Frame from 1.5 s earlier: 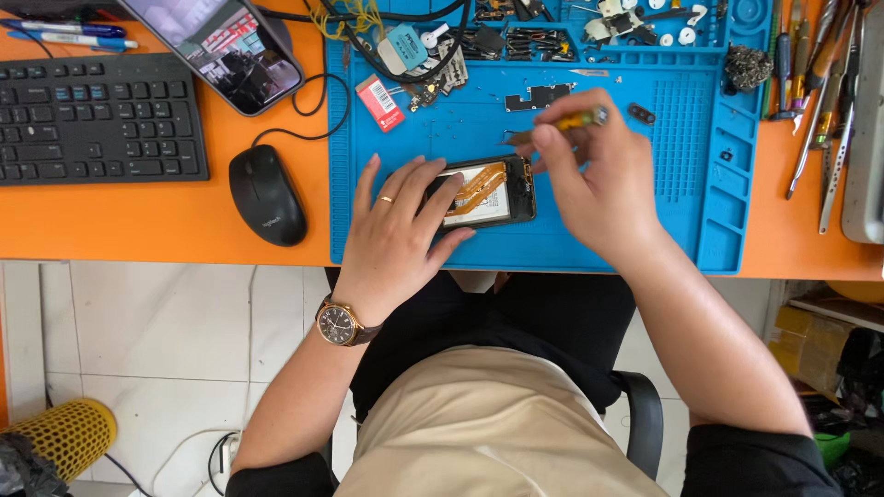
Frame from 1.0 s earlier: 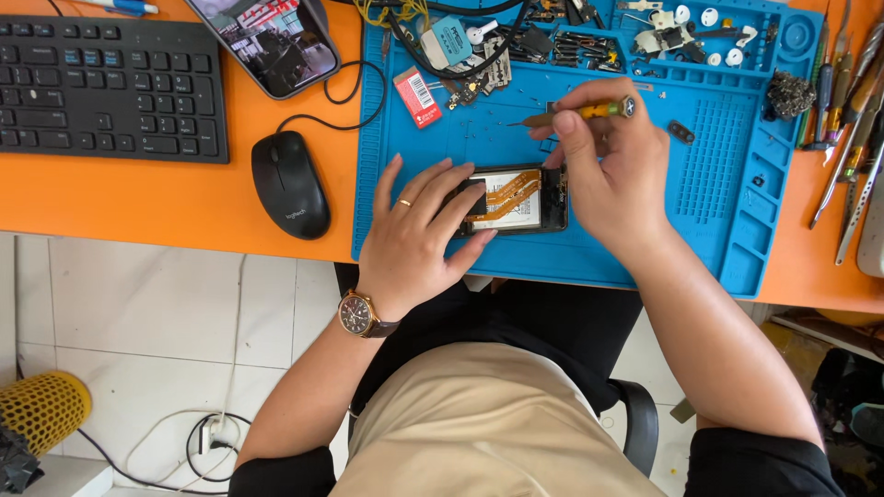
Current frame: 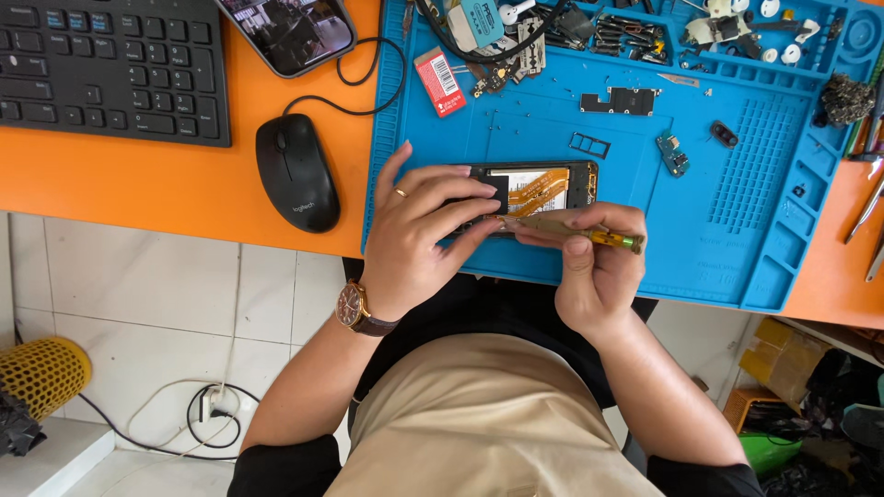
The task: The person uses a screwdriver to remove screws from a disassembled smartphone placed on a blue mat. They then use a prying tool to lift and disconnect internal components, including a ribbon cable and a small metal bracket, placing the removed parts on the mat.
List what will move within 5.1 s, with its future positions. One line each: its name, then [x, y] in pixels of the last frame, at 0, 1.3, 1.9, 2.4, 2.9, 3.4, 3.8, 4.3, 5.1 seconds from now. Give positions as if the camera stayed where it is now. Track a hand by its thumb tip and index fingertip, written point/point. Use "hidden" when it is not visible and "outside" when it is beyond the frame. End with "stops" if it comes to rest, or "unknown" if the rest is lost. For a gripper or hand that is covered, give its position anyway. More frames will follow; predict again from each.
yellow-handled precision screwdriver: [573, 231] [660, 214] [701, 156] [704, 149] [642, 157] [667, 172] [612, 142] [587, 175] [573, 225]
left hand: [503, 218]/[496, 207] [538, 266]/[538, 193] [534, 261]/[533, 196] [532, 260]/[528, 197] [525, 262]/[532, 207] [527, 256]/[531, 199] [538, 259]/[533, 204] [501, 228]/[486, 191] [497, 229]/[493, 222]
right hand: [577, 243]/[579, 222] [649, 211]/[662, 204] [615, 186]/[605, 185] [603, 194]/[641, 183] [589, 196]/[596, 212] [622, 208]/[608, 203] [587, 141]/[599, 132] [585, 172]/[595, 166] [576, 227]/[585, 216]

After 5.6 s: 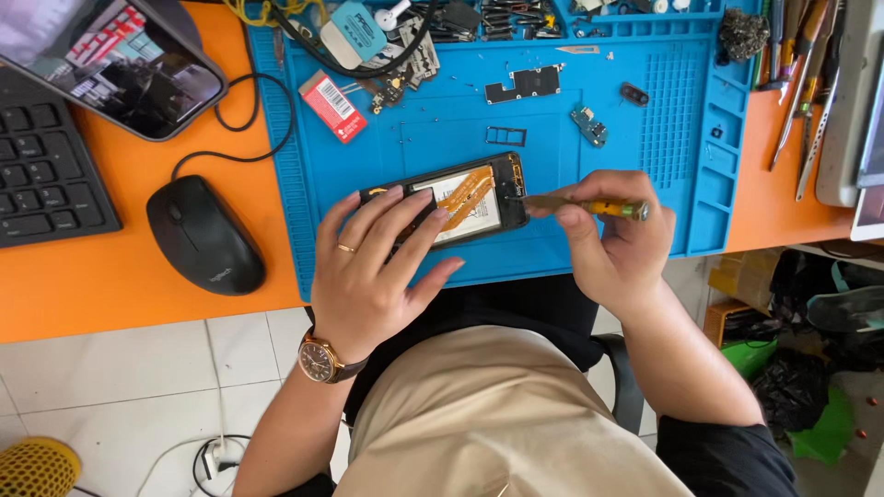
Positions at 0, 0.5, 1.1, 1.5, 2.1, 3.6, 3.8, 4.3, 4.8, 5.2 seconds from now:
yellow-handled precision screwdriver: [583, 207] [561, 220] [612, 158] [607, 163] [481, 116] [498, 243] [497, 239] [582, 241] [609, 202] [604, 203]
left hand: [461, 254]/[443, 216] [469, 250]/[454, 216] [466, 254]/[449, 223] [462, 256]/[446, 222] [465, 254]/[447, 220] [430, 236]/[428, 235] [432, 235]/[431, 230] [478, 262]/[472, 221] [490, 287]/[499, 228] [487, 283]/[496, 232]
right hand: [567, 207]/[583, 192] [537, 221]/[541, 207] [517, 215]/[581, 218] [524, 205]/[571, 215] [457, 125]/[460, 123] [495, 253]/[492, 228] [485, 250]/[485, 225] [566, 248]/[559, 228] [531, 249]/[547, 237] [512, 253]/[577, 262]

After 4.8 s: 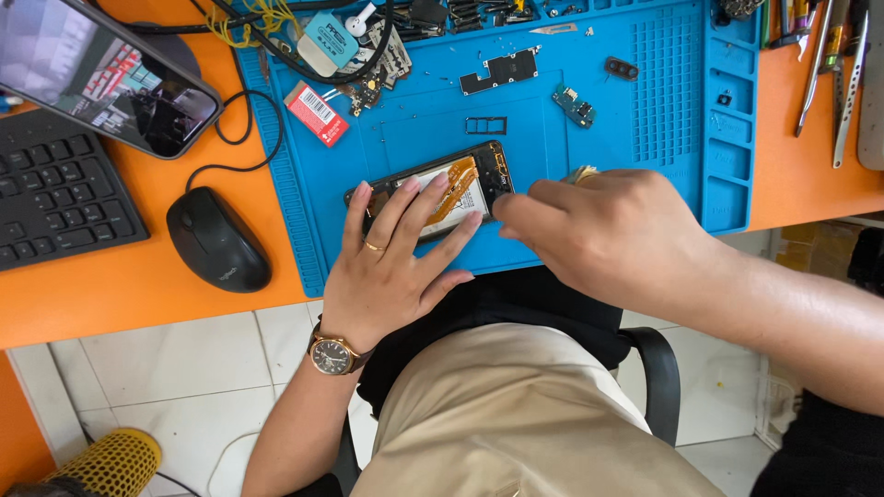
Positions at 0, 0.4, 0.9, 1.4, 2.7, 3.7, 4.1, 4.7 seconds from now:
yellow-handled precision screwdriver: [580, 175] [579, 177] [599, 176] [451, 129] [477, 221] [520, 185] [534, 185] [597, 140]
opened smartphone with orange ribbon cable: [431, 196] [429, 200] [427, 200] [432, 204] [420, 203] [416, 212] [419, 213] [423, 206]
left hand: [477, 272]/[478, 213] [474, 268]/[475, 217] [469, 260]/[461, 210] [466, 255]/[460, 213] [424, 230]/[415, 231] [461, 263]/[462, 226] [457, 264]/[453, 223] [459, 257]/[449, 220]
right hand: [504, 230]/[518, 216] [491, 237]/[556, 240] [505, 229]/[578, 240] [423, 146]/[433, 134] [458, 229]/[463, 211] [517, 203]/[512, 179] [530, 203]/[598, 201] [543, 173]/[567, 203]

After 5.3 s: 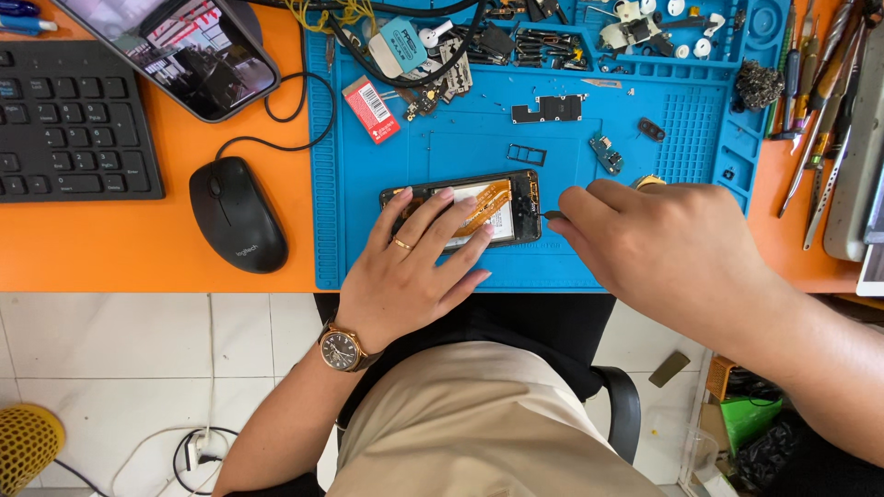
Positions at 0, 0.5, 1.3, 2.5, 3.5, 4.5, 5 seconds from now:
yellow-handled precision screwdriver: [646, 184] [648, 181] [634, 188] [579, 209] [495, 114] [485, 168] [484, 174]
left hand: [489, 268]/[486, 231] [487, 270]/[484, 235] [488, 270]/[484, 235] [484, 273]/[479, 238] [493, 263]/[491, 231] [430, 218]/[428, 221] [433, 218]/[426, 224]
right hand: [555, 221]/[603, 226] [585, 225]/[565, 210] [570, 229]/[561, 219] [575, 224]/[594, 204] [473, 113]/[486, 107] [470, 176]/[468, 165] [469, 180]/[464, 174]

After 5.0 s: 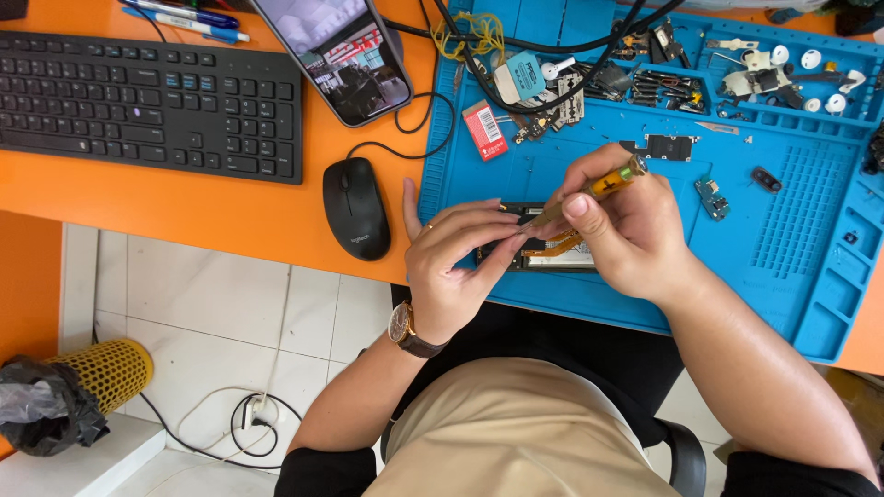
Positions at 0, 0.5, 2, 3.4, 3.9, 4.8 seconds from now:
yellow-handled precision screwdriver: [583, 197] [582, 204] [818, 191] [771, 185] [656, 214] [630, 182]
opened smartphone with orange ribbon cable: [547, 239] [547, 239] [568, 235] [554, 245] [560, 245] [560, 237]
left hand: [524, 232]/[517, 236] [522, 231]/[517, 238] [560, 263]/[553, 230] [557, 275]/[550, 247] [560, 274]/[555, 250] [565, 264]/[560, 247]
right hand: [569, 201]/[561, 196] [563, 207]/[561, 199] [793, 190]/[799, 170] [645, 212]/[720, 242] [657, 219]/[694, 221] [603, 178]/[606, 167]

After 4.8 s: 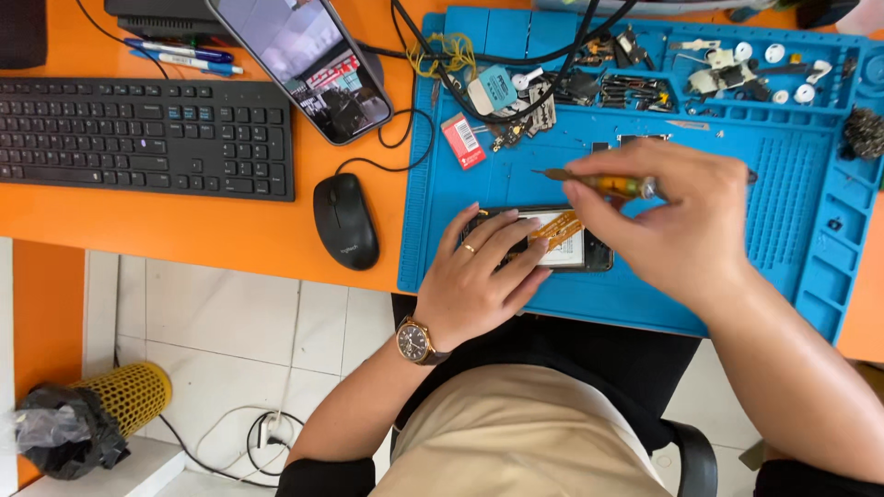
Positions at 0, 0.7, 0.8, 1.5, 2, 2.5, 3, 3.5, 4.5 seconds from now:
yellow-handled precision screwdriver: [597, 181] [598, 170] [595, 204] [593, 234] [584, 245] [728, 263] [771, 255] [805, 248] [688, 263]
opened smartphone with orange ribbon cable: [541, 239] [535, 238] [535, 238] [535, 238] [535, 238] [573, 238] [529, 240] [602, 256] [535, 246]
left hand: [548, 265]/[541, 249] [518, 248]/[516, 237] [519, 242]/[508, 227] [525, 248]/[520, 254] [522, 248]/[521, 250] [587, 266]/[584, 214] [551, 269]/[541, 198] [616, 250]/[624, 199] [491, 238]/[456, 222]
right hand: [572, 179]/[573, 168] [577, 171]/[581, 172] [585, 201]/[588, 195] [577, 237]/[572, 234] [569, 243]/[575, 231] [711, 254]/[709, 252] [773, 253]/[737, 250] [818, 243]/[797, 238] [672, 255]/[676, 254]

